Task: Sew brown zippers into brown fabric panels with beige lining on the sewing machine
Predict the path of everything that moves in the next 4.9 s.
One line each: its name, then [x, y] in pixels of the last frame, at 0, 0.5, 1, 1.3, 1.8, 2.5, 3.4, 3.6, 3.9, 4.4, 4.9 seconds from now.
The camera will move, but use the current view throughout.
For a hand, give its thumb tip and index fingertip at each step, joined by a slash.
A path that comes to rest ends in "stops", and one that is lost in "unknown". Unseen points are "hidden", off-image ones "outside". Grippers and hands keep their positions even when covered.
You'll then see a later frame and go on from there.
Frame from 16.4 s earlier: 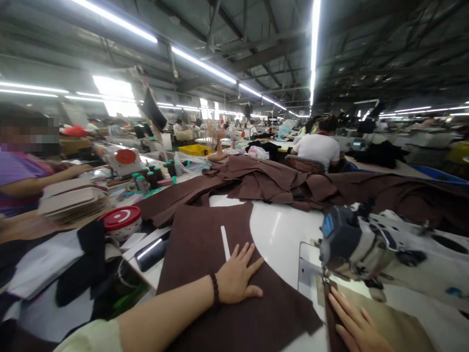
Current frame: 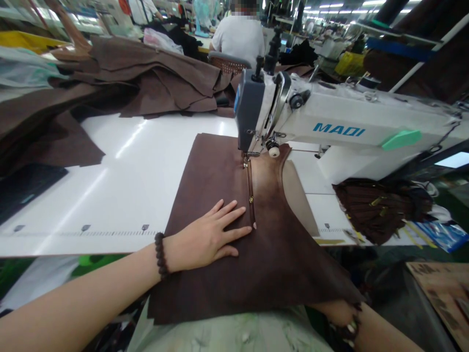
brown fabric panel with zipper slot: [245, 220] [246, 211] [244, 208] [243, 207] [244, 206] [242, 192] [234, 172] [234, 168] [233, 163] stops
beige lining piece with zipper: hidden hidden [293, 186] [293, 186] [295, 184] [290, 177] [287, 165] stops
left hand: [237, 251]/[251, 229] [247, 251]/[254, 232] [247, 255]/[252, 235] [245, 255]/[253, 235] [253, 255]/[257, 235] [247, 232]/[252, 217] [243, 197]/[249, 190] [243, 192]/[249, 186] [244, 187]/[248, 183] [245, 196]/[250, 186] [247, 199]/[252, 184]

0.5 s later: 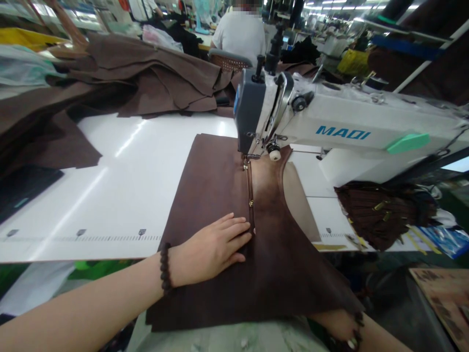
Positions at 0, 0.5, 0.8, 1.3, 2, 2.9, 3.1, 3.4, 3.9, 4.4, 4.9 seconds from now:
brown fabric panel with zipper slot: [245, 215] [244, 212] [243, 211] [244, 209] [242, 195] [234, 174] [234, 170] [233, 165] stops
beige lining piece with zipper: hidden [295, 191] [295, 191] [297, 189] [291, 181] [288, 168] [288, 165] stops
left hand: [246, 258]/[254, 238] [246, 262]/[252, 240] [245, 261]/[253, 240] [252, 262]/[257, 240] [247, 237]/[252, 221] [243, 201]/[249, 193] [243, 196]/[249, 189] [244, 191]/[248, 186] [245, 200]/[251, 189] [247, 202]/[253, 186] [246, 204]/[252, 188]

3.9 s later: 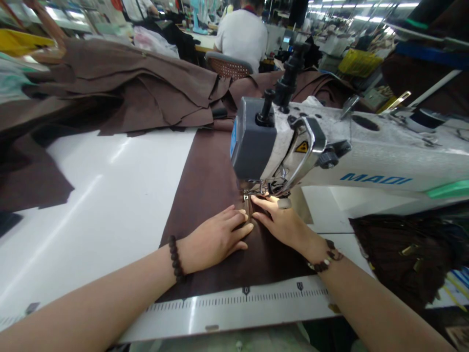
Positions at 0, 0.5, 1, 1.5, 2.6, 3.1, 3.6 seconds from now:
brown fabric panel with zipper slot: [232, 198] [231, 197] [229, 196] [230, 195] [224, 180] stops
beige lining piece with zipper: [302, 205] [301, 204] [302, 204] [303, 205] [299, 198] stops
left hand: [247, 245]/[254, 229] [250, 247]/[256, 224] [248, 249]/[255, 226] [248, 248]/[254, 227] [248, 224]/[252, 208] [248, 219]/[251, 204] [245, 220]/[251, 209]

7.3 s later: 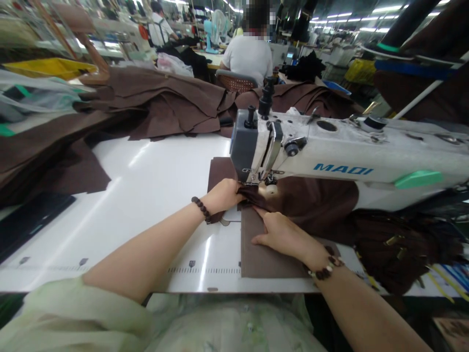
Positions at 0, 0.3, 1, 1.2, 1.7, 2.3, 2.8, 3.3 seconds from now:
brown fabric panel with zipper slot: [293, 198] [293, 199] [294, 199] [291, 201] [286, 196] [286, 201] [288, 198] [274, 212]

